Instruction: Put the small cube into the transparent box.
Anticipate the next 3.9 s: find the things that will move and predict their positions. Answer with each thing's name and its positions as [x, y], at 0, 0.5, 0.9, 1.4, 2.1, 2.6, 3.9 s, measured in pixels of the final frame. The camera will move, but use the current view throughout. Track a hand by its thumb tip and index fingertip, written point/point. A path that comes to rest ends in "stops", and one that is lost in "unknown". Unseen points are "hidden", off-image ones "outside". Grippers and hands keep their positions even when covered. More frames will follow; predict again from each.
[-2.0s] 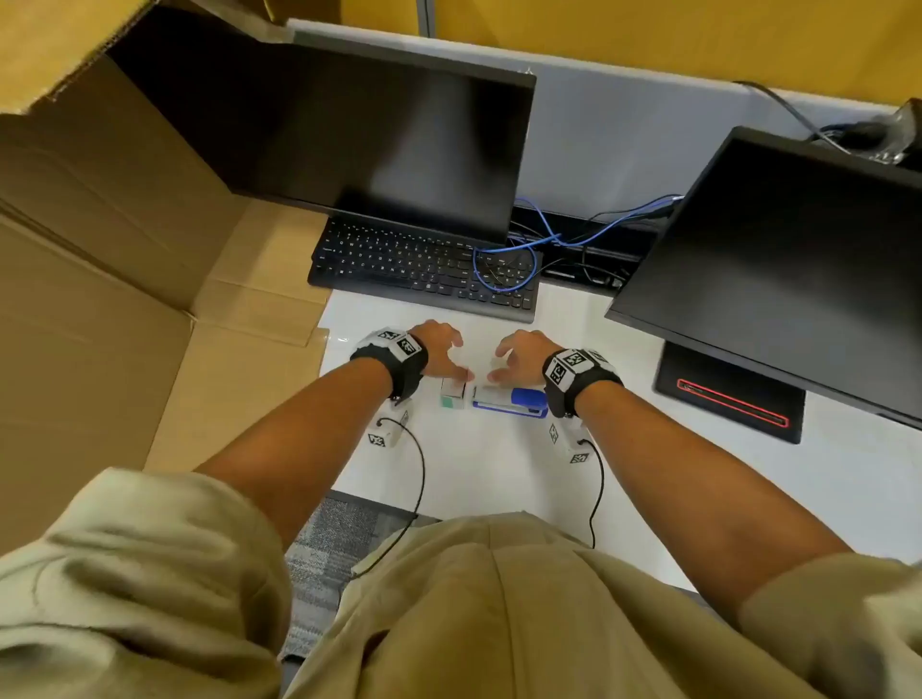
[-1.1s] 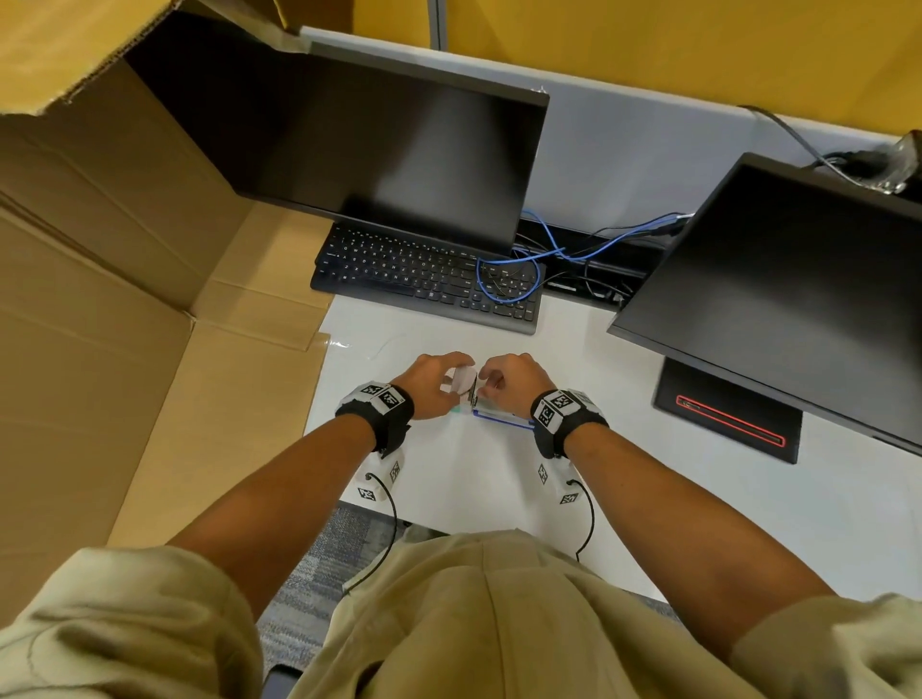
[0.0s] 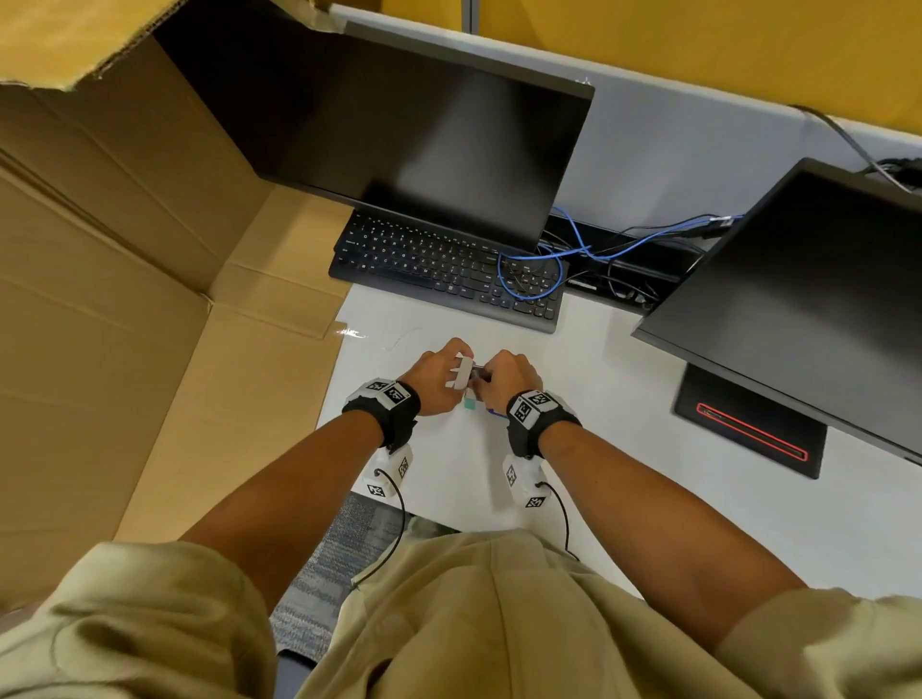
small white and teal staple box: [467, 380] [475, 383] [479, 385] [473, 384] [481, 386] stops
strip of metal staples: [481, 373] [499, 367] [529, 384] hidden hidden hidden hidden
left hand: [463, 393]/[472, 360] [465, 396]/[473, 362] [470, 396]/[477, 362] [477, 392]/[482, 358] [486, 401]/[485, 363] [497, 404]/[486, 379] [496, 408]/[486, 375]
right hand: [471, 375]/[481, 393] [492, 367]/[495, 370] [525, 372]/[515, 375] [474, 393]/[482, 390] [501, 386]/[501, 367] [503, 384]/[498, 377] [503, 385]/[496, 380]

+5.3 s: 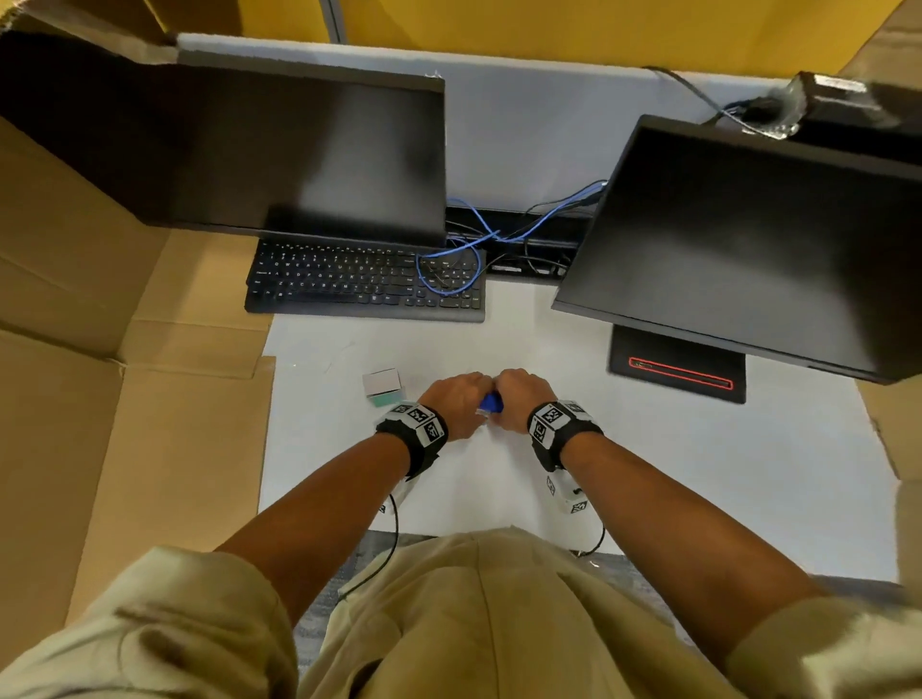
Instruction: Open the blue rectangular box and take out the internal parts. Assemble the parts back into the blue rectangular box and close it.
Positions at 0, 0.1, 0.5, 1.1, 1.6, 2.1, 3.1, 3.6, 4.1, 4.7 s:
blue and grey stapler: [490, 404] [495, 403] [502, 406] [479, 413] stops
left hand: [484, 415]/[487, 393] [489, 415]/[490, 393] [474, 414]/[489, 402] [444, 418]/[434, 405] [411, 429]/[408, 422] [455, 423]/[459, 401] [468, 408]/[470, 401] [463, 416]/[463, 399] [445, 420]/[452, 405] [445, 418]/[451, 405]
right hand: [493, 413]/[497, 401] [496, 414]/[500, 400] [510, 417]/[511, 406] [519, 412]/[517, 404] [519, 408]/[516, 405] [511, 414]/[514, 401] [494, 414]/[487, 395] [501, 407]/[494, 396] [506, 409]/[501, 400] [506, 409]/[504, 410]

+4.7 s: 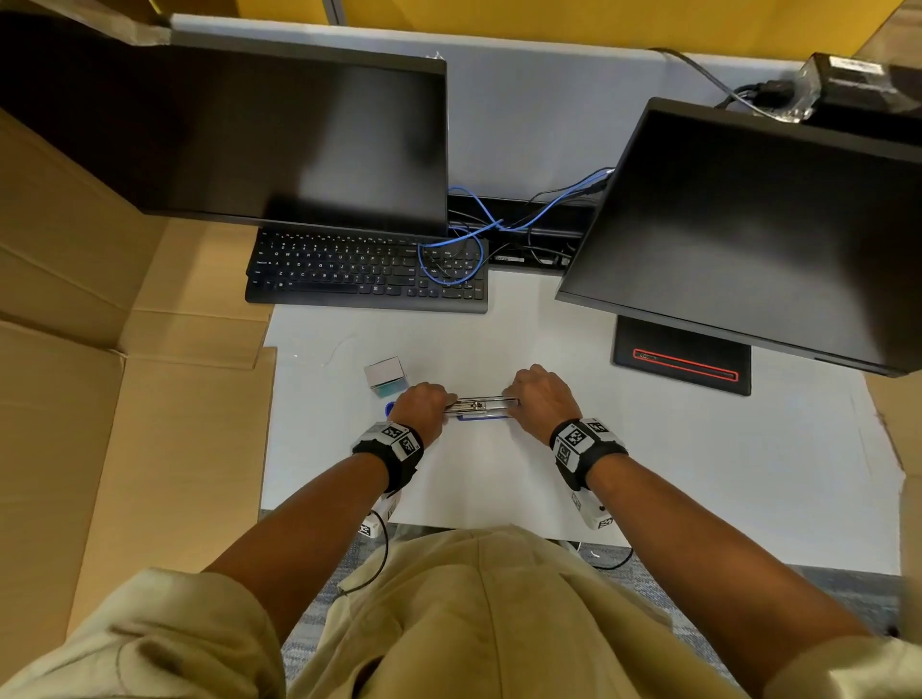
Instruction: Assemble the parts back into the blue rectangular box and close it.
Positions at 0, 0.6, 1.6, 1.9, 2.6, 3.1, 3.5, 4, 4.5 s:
blue and grey stapler: [481, 408] [483, 407] [478, 405] [482, 403] [505, 398] [509, 403] [506, 400] [487, 393] [486, 393]
left hand: [448, 410]/[454, 396] [446, 410]/[453, 398] [408, 424]/[407, 404] [435, 407]/[432, 392] [495, 398]/[498, 380] [496, 411]/[504, 393] [489, 413]/[498, 393] [468, 407]/[471, 374] [480, 419]/[478, 379]
right hand: [509, 400]/[507, 402] [519, 410]/[514, 403] [521, 398]/[520, 402] [525, 397]/[523, 403] [526, 400]/[524, 407] [504, 413]/[511, 389] [501, 406]/[499, 382] [480, 428]/[486, 384] [479, 422]/[482, 378]

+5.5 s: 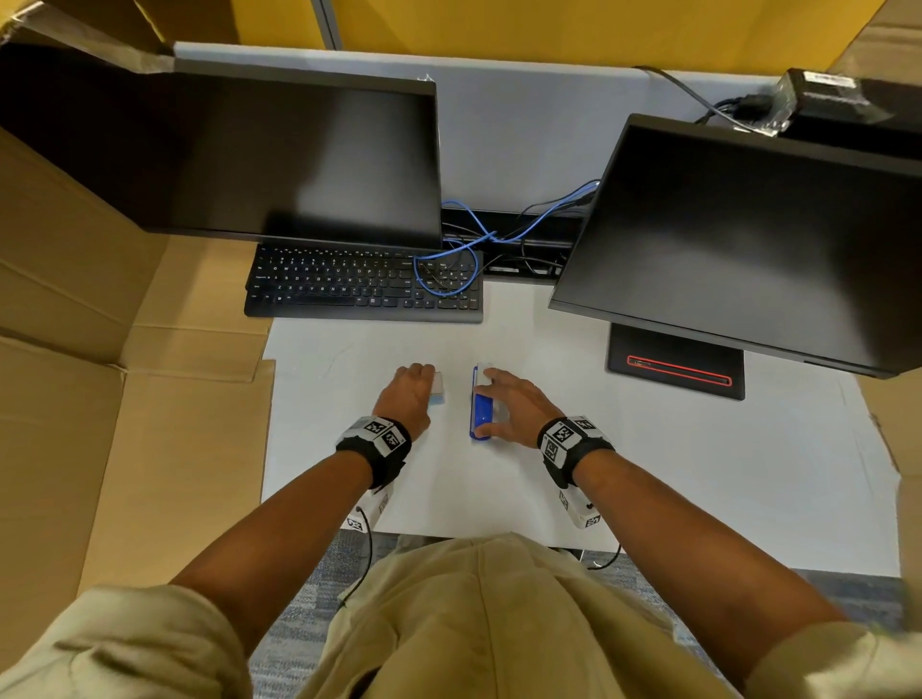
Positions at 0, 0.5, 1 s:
small white and teal staple box: [435, 388] [456, 388] [456, 388]
left hand: [418, 410]/[428, 377] [438, 402]/[452, 372] [441, 402]/[454, 368]

